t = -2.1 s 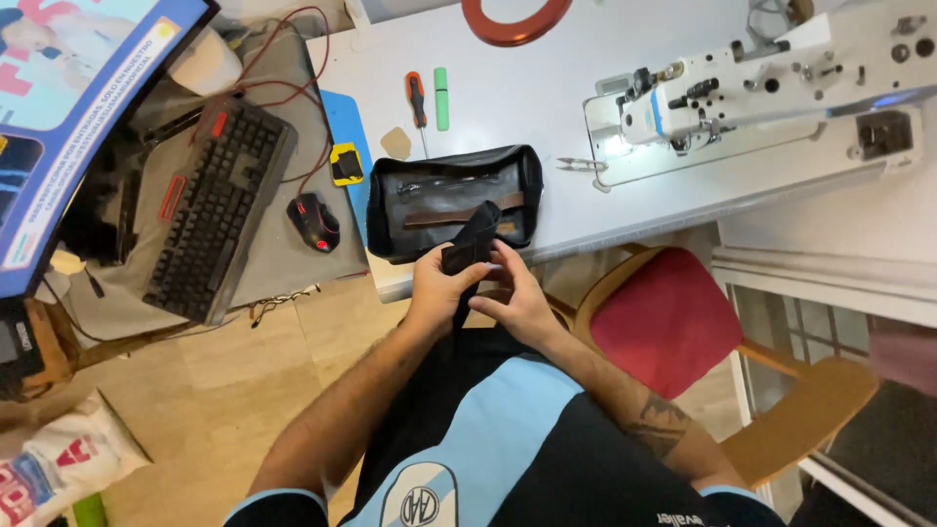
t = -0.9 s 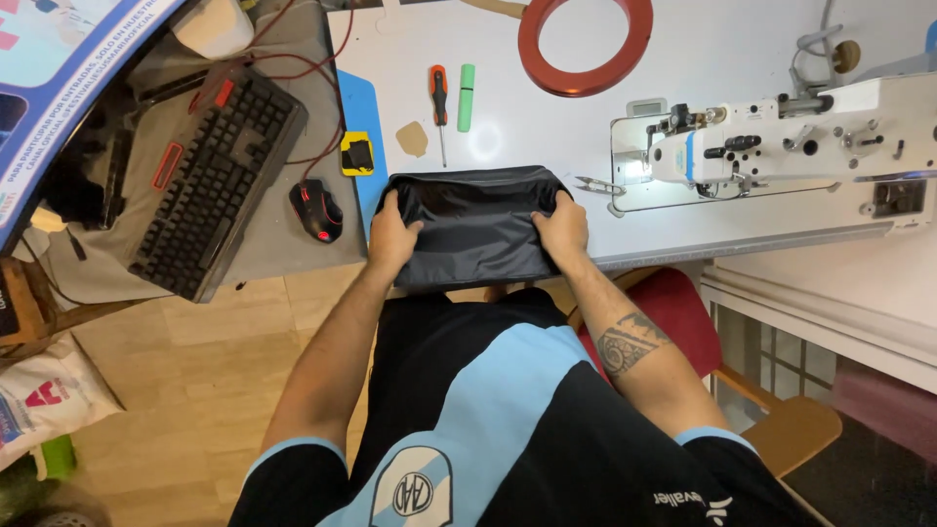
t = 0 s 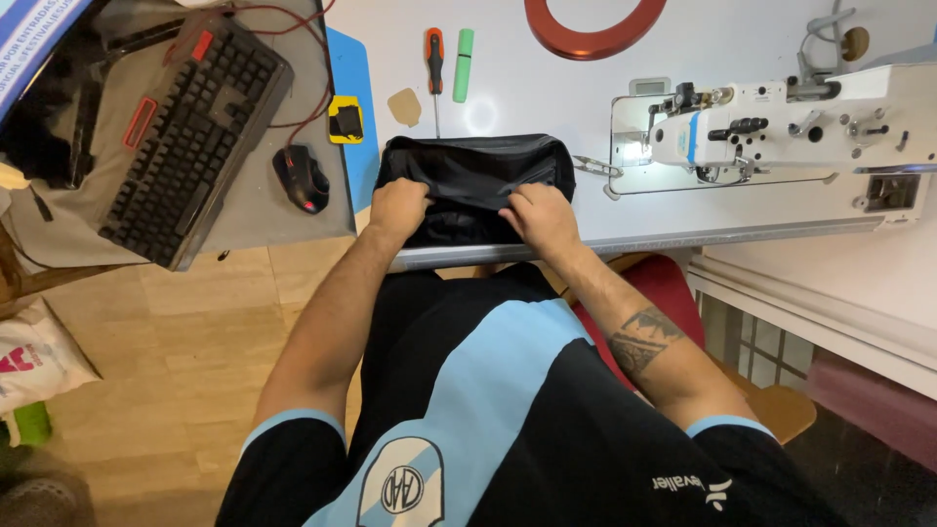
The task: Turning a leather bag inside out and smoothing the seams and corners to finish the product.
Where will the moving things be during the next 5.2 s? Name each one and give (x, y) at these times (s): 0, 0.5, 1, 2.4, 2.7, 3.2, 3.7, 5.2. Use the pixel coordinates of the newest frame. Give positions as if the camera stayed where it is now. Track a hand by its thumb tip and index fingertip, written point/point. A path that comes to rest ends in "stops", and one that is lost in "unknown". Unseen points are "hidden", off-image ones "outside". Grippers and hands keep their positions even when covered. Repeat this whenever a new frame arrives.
black leather bag: (474, 190) (474, 193) (478, 196) (480, 205) (481, 206) (484, 205) (492, 202) (482, 204)
black fabric lining: (471, 190) (473, 194) (478, 200) (478, 209) (480, 209) (484, 208) (491, 206) (482, 207)
left hand: (428, 200)/(424, 206) (433, 212)/(436, 196) (491, 252)/(494, 226) (410, 246)/(377, 211) (404, 251)/(379, 217) (423, 200)/(432, 182) (455, 161)/(447, 149) (418, 157)/(410, 154)
right hand: (501, 211)/(509, 208) (525, 231)/(524, 213) (539, 257)/(535, 252) (543, 252)/(553, 242) (549, 244)/(567, 234) (547, 209)/(548, 193) (547, 162)/(560, 158) (560, 170)/(570, 163)

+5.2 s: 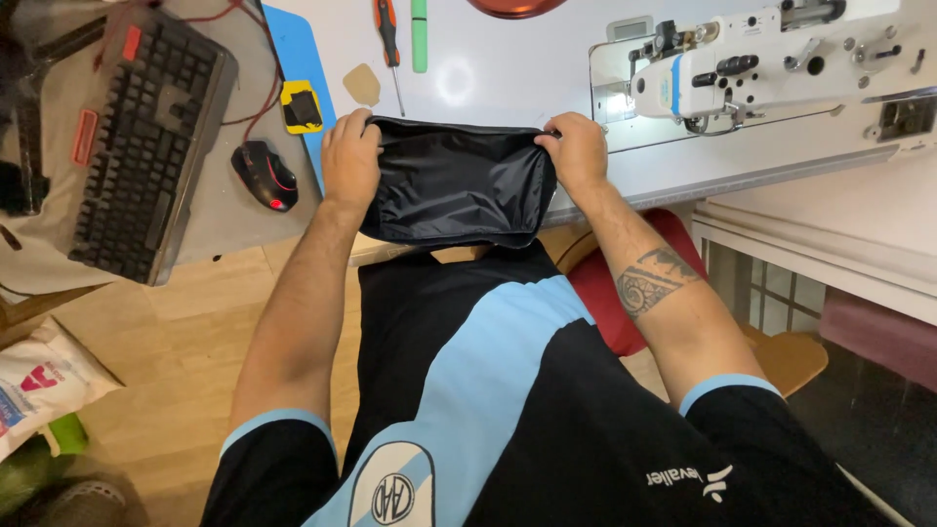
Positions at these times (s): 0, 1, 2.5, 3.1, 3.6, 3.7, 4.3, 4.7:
left hand: (380, 141)/(371, 139) (382, 130)/(373, 117) (380, 136)/(377, 133) (375, 147)/(364, 130) (344, 352)/(335, 345) (362, 395)/(353, 389) (418, 523)/(417, 521) outside
right hand: (536, 137)/(546, 129) (535, 139)/(550, 141) (544, 140)/(546, 135) (560, 166)/(570, 154) (530, 309)/(533, 303) (526, 308)/(529, 301) (477, 361)/(482, 348) (380, 479)/(383, 470)

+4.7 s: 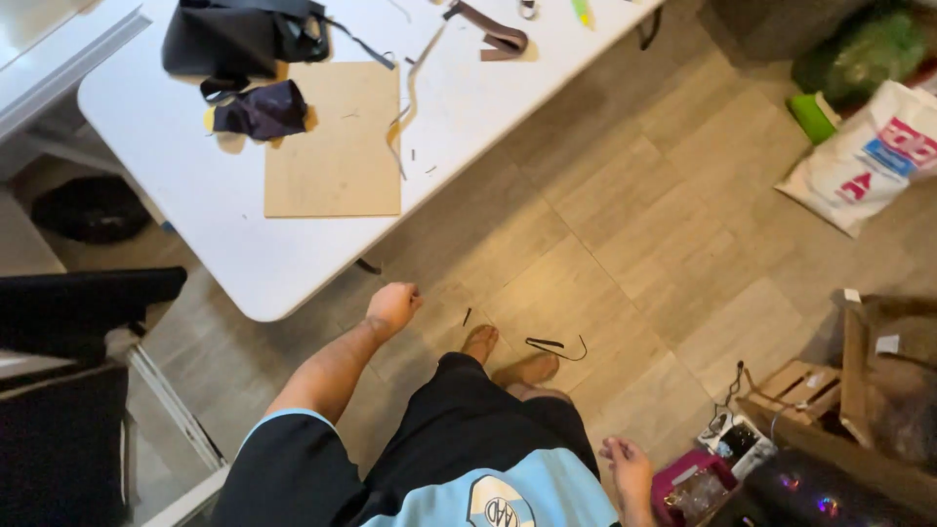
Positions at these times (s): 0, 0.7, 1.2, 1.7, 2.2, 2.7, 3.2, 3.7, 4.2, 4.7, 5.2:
black leather bag: outside outside outside outside outside outside outside outside (521, 335) (470, 161) (431, 94)
black fabric lining: outside outside outside outside outside outside outside outside (523, 337) (469, 160) (428, 88)
left hand: (418, 300)/(414, 305) (419, 211)/(415, 211) outside (470, 89)/(462, 82) (527, 409)/(516, 414) outside outside outside (465, 365)/(464, 361) (400, 158)/(403, 154) (363, 71)/(366, 64)
right hand: (611, 439)/(607, 439) (652, 261)/(650, 264) (658, 200)/(658, 206) (632, 101)/(632, 103) (524, 203)/(517, 202) outside outside outside (563, 282)/(566, 270) (527, 128)/(536, 122) (478, 45)/(488, 39)

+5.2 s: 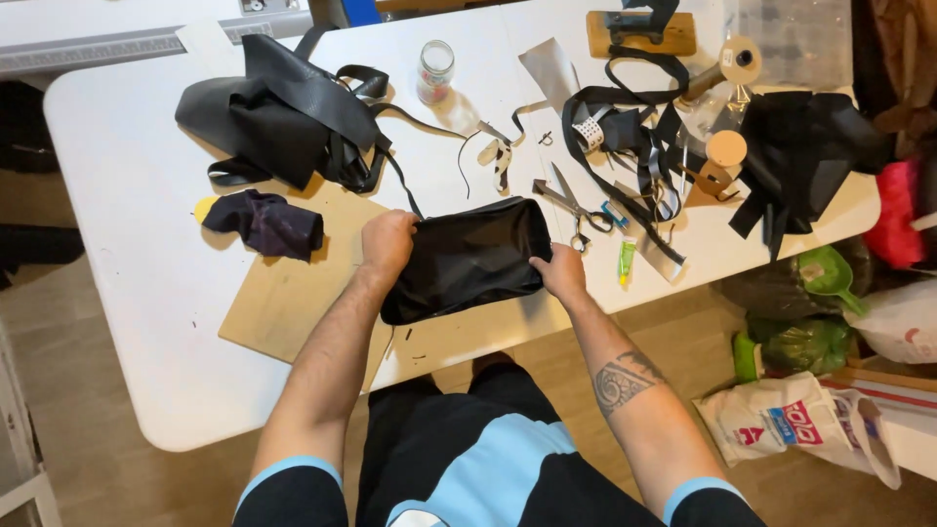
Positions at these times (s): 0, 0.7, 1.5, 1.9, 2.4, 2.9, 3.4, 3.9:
clear glass jar: (435, 72) (446, 55) (500, 150) (500, 152) (499, 175) (502, 94) stops
bunch of colorful sewing clips: (433, 89) (442, 69) (497, 162) (463, 173) (449, 180) (416, 171) (427, 178) (427, 178)
left hand: (413, 229)/(419, 223) (470, 75)/(440, 22) (423, 145)/(460, 136) (424, 147)/(448, 136) (426, 143)/(444, 136) (418, 158)/(412, 148) (421, 168)/(423, 152) (421, 180)/(423, 174)
right hand: (535, 261)/(546, 256) (598, 219)/(595, 221) (502, 159)/(518, 100) (505, 162)/(528, 99) (500, 200)/(499, 152) (488, 117)/(507, 78) (543, 172)/(553, 149) (509, 191)/(506, 185)

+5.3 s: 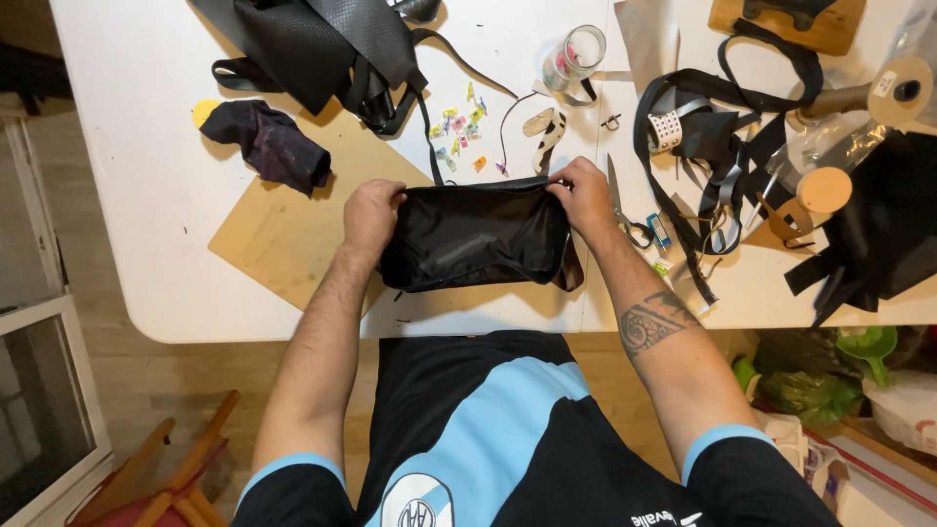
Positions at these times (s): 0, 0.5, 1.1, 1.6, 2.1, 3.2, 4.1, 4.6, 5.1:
black fabric lining: (474, 237) (476, 239) (476, 239) (484, 240) (486, 238) (486, 241) (484, 245) (492, 246) (492, 249)
purple sewing clip: (502, 168) (502, 168) (502, 168) (502, 168) (502, 168) hidden hidden (561, 155) (547, 183)
pale translucent sewing clip: hidden hidden hidden hidden (577, 175) (485, 189) hidden hidden hidden
left hand: (405, 196)/(408, 188) (404, 195)/(409, 191) (409, 198)/(409, 189) (483, 195)/(472, 193) (483, 191)/(471, 195) (482, 189)/(472, 194) (490, 210)/(490, 182) (532, 206)/(528, 197) (536, 192)/(528, 197)
right hand: (550, 186)/(551, 177) (551, 185)/(553, 179) (553, 185)/(554, 181) (556, 186)/(557, 181) (581, 177)/(565, 172) (493, 187)/(493, 179) (505, 169)/(511, 156) (562, 154)/(555, 147) (553, 185)/(558, 187)

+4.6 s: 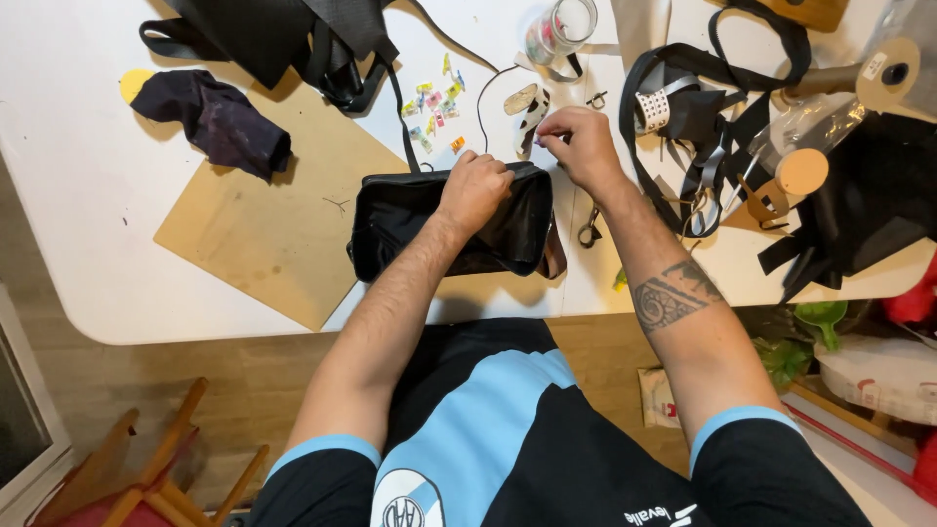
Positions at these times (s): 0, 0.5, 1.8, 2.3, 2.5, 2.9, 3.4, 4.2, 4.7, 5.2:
black leather bag: (454, 221) (455, 224) (451, 223) (450, 227) (450, 227) (447, 227) (441, 223) (439, 224) (428, 222) (432, 223)
black fabric lining: (466, 230) (468, 235) (451, 226) (447, 231) (447, 231) (443, 231) (436, 227) (433, 228) (423, 226) (422, 235)
orange sewing clip: (457, 143) (457, 143) (461, 134) (444, 155) (437, 164) (423, 182) (421, 179) (419, 180) (411, 180) hidden
purple sewing clip: (539, 141) (524, 170) hidden (521, 175) (520, 176) hidden hidden (509, 176) (503, 176) (498, 176)
green sewing clip: hidden hidden hidden hidden hidden hidden (427, 144) (397, 180) (391, 180) hidden
left hand: (507, 192)/(503, 183) (511, 177)/(503, 182) (429, 192)/(426, 178) (423, 184)/(421, 182) (423, 183)/(422, 184) (402, 193)/(399, 175) (381, 191)/(378, 176) (375, 188)/(370, 177) (362, 188)/(356, 174) (361, 189)/(358, 177)
right hand: (540, 138)/(533, 130) (530, 171)/(535, 174) (458, 139)/(453, 131) (447, 176)/(447, 182) (438, 179)/(438, 189) (425, 154)/(426, 141) (427, 143)/(429, 137) (399, 162)/(396, 140) (428, 120)/(428, 113) (375, 184)/(372, 181)

